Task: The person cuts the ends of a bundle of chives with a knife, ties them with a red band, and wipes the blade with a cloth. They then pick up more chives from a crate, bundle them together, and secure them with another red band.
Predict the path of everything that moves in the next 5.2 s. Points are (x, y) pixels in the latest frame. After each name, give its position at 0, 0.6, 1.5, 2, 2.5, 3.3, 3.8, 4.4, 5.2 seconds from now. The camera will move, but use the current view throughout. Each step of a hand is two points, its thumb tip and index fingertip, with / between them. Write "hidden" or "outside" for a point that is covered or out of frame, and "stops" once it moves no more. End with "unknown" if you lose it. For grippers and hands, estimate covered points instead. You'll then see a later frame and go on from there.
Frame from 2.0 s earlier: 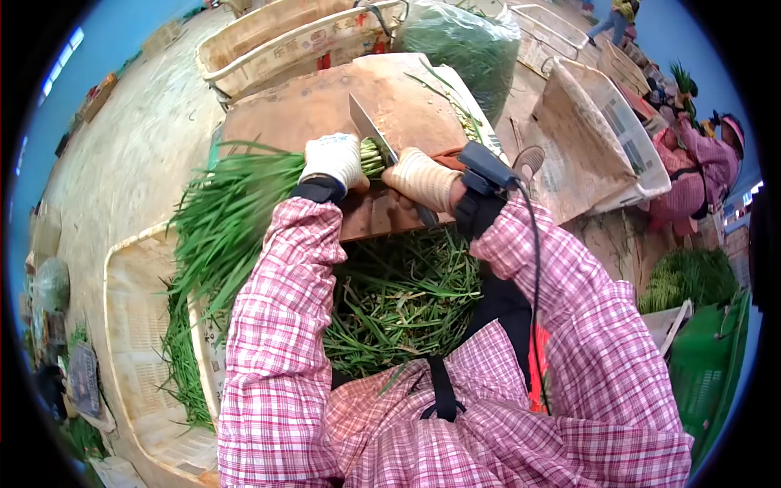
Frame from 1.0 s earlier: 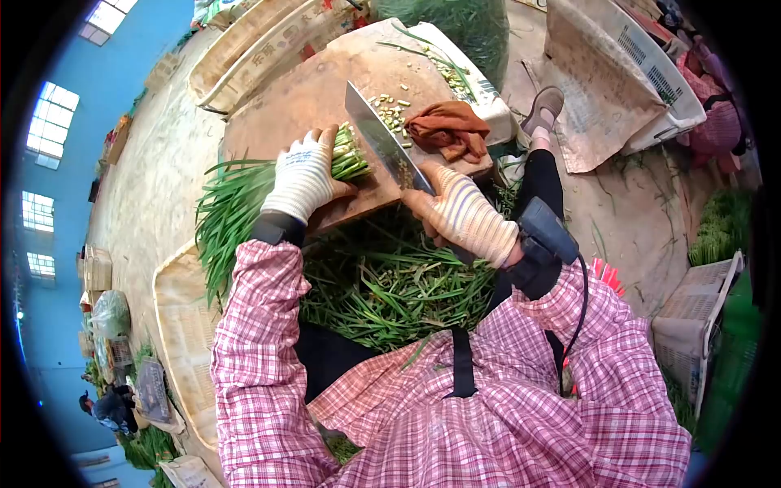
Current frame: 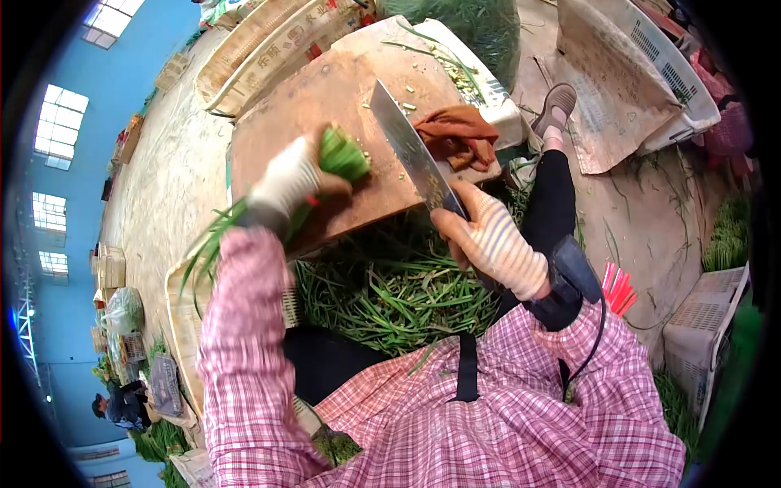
chive bundle with red band: (297, 195) (258, 177) (252, 197) (247, 198) (251, 198) (249, 205) (249, 205) (241, 210) (274, 258)
cleaver with black handle: (417, 159) (364, 126) (376, 80) (386, 81) stops
left hand: (344, 191)/(323, 127) (334, 175)/(316, 129) (324, 183)/(305, 135) (293, 197)/(269, 159) (276, 205)/(252, 178) (314, 236)/(304, 219) (293, 243)/(284, 231) (312, 249)/(312, 231) (294, 300)/(317, 261)
right hand: (435, 216)/(435, 199) (371, 155)/(387, 159) (393, 120)/(406, 104) (335, 124)/(330, 118) (470, 76)/(460, 68) (316, 135)/(314, 129) (431, 84)/(425, 77) (300, 190)/(301, 164) (351, 291)/(349, 272)

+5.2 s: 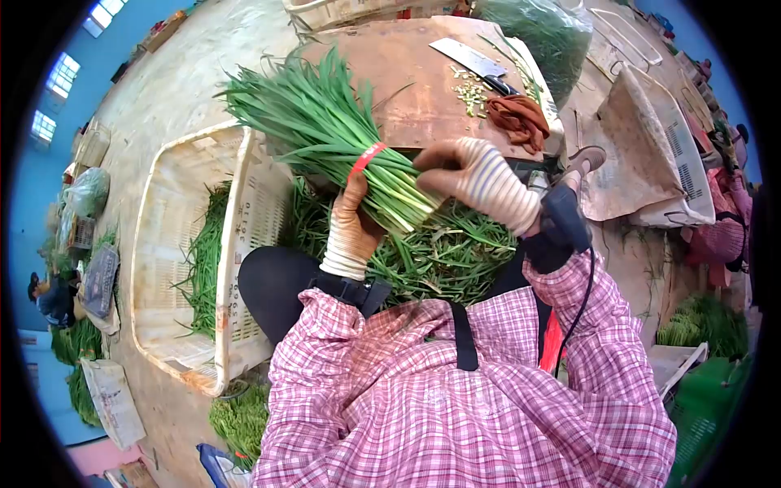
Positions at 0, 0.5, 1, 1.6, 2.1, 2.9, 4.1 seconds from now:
chive bundle with red band: (336, 137) (315, 134) (323, 135) (326, 137) (372, 130) stops
left hand: (353, 173)/(378, 156) (330, 172)/(331, 160) (334, 172)/(341, 163) (359, 171)/(339, 161) (355, 172)/(393, 169) (372, 171)/(392, 166) (376, 173)/(388, 162)
right hand: (423, 181)/(420, 169) (473, 231)/(474, 227) (384, 176)/(385, 169) (414, 216)/(414, 182) (438, 160)/(438, 162) (418, 194)/(419, 192) (411, 192)/(417, 191)

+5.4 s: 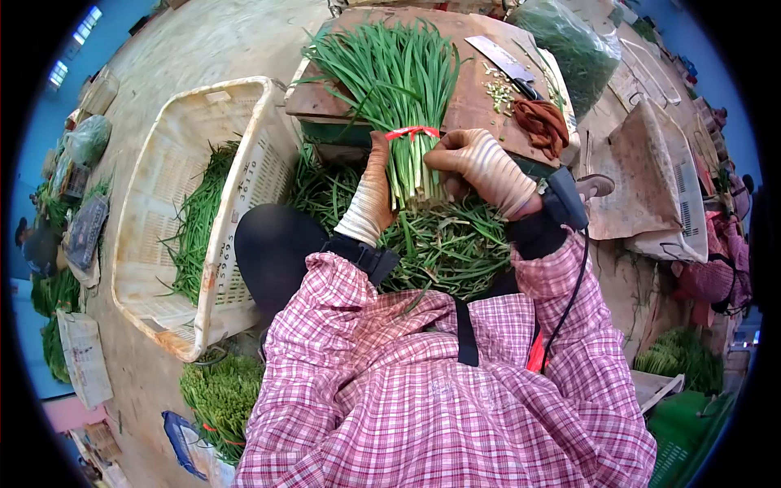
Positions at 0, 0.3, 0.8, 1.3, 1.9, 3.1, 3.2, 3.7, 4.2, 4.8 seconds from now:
chive bundle with red band: (400, 100) (405, 107) (411, 83) (442, 110) (442, 116) (456, 93) (461, 115) (451, 109) (377, 69) (380, 71)
rust-brown cloth: (541, 126) (541, 126) (541, 126) (541, 126) (541, 126) (541, 126) (541, 126) (541, 126) (557, 109) (544, 101)
left hand: (367, 130)/(423, 143) (384, 136)/(423, 146) (436, 135)/(402, 105) (407, 143)/(452, 156) (448, 175)/(441, 156) (388, 130)/(386, 119) (395, 144)/(389, 141) (414, 108)/(455, 117) (397, 74)/(410, 81) (451, 110)/(445, 73)
right hand: (428, 156)/(431, 161) (446, 269)/(455, 267) (431, 179)/(428, 139) (502, 165)/(449, 173) (496, 140)/(507, 121) (483, 170)/(434, 164) (501, 163)/(448, 164) (533, 185)/(487, 197) (580, 97)/(578, 97) (548, 82)/(548, 75)

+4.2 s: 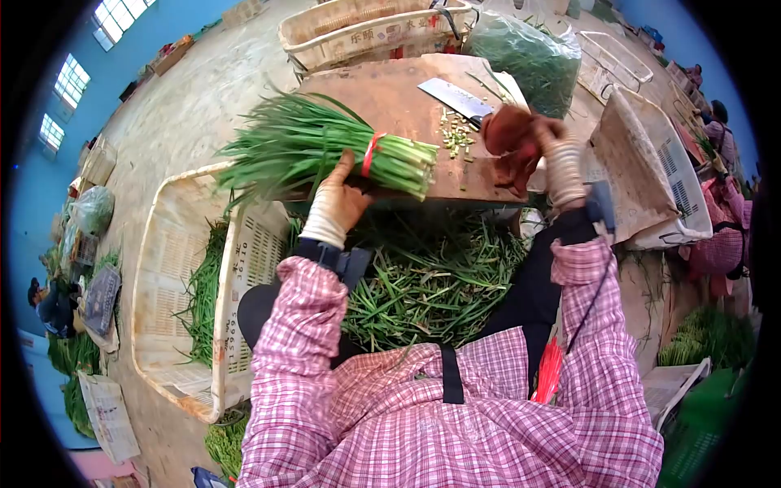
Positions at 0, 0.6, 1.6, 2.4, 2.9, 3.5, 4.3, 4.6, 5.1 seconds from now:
rust-brown cloth: (512, 140) (490, 141) (399, 146) (487, 155) (487, 155) (487, 155) (475, 140) (433, 181) (424, 160)
left hand: (345, 151)/(362, 152) (401, 175)/(390, 138) (396, 192)/(388, 154) (393, 187)/(388, 147) (364, 169)/(365, 140) (369, 152)/(368, 146) (385, 185)/(387, 167) (389, 184)/(388, 167) (397, 154)/(394, 139)
right hand: (531, 121)/(532, 121) (489, 121)/(490, 111) (406, 155)/(392, 144) (424, 153)/(426, 151) (406, 175)/(416, 162) (419, 176)/(421, 170) (481, 148)/(480, 128) (447, 189)/(438, 183) (407, 173)/(395, 158)

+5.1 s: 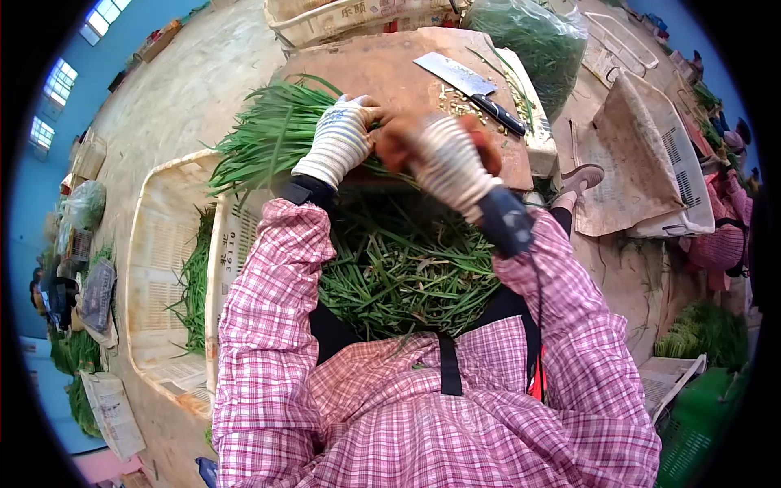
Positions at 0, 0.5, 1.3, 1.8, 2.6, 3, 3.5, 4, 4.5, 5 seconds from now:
rust-brown cloth: (421, 144) (427, 150) (486, 144) (414, 155) (460, 165) (438, 154) (505, 158) (508, 132) stops
left hand: (390, 135)/(388, 119) (393, 136)/(388, 124) (390, 154)/(383, 136) (388, 162)/(390, 149) (355, 147)/(364, 132) (373, 133)/(379, 119) (382, 132)/(397, 107) (389, 133)/(395, 118) (392, 126)/(394, 112) (386, 117)/(391, 104)
right hand: (402, 157)/(388, 141) (412, 158)/(403, 154) (496, 150)/(476, 135) (416, 161)/(406, 147) (460, 146)/(453, 136) (436, 133)/(435, 134) (496, 126)/(494, 123) (428, 155)/(423, 144) (406, 140)/(408, 128) (397, 130)/(403, 117)

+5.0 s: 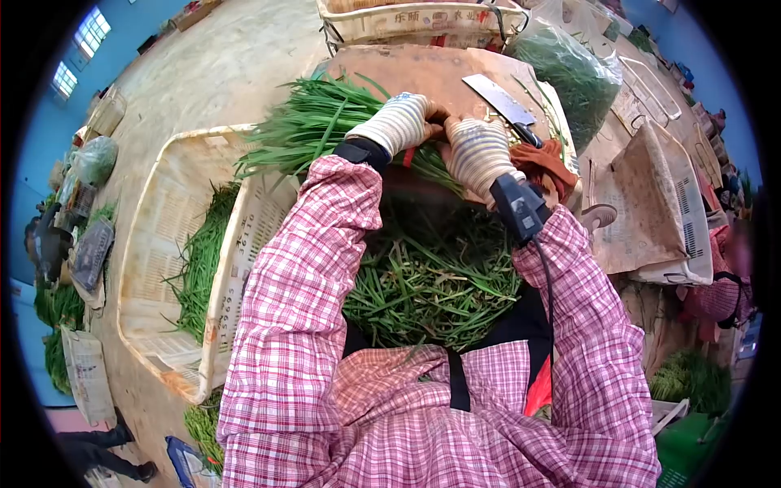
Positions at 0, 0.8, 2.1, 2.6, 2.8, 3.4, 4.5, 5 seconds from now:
left hand: (438, 129)/(443, 117) (423, 132)/(428, 120) stops
right hand: (447, 144)/(455, 132) (438, 143)/(444, 125) (550, 192)/(546, 187) (453, 147)/(448, 141) (453, 146)/(448, 138) (451, 150)/(441, 144) (511, 156)/(504, 159) (498, 164)/(483, 150)

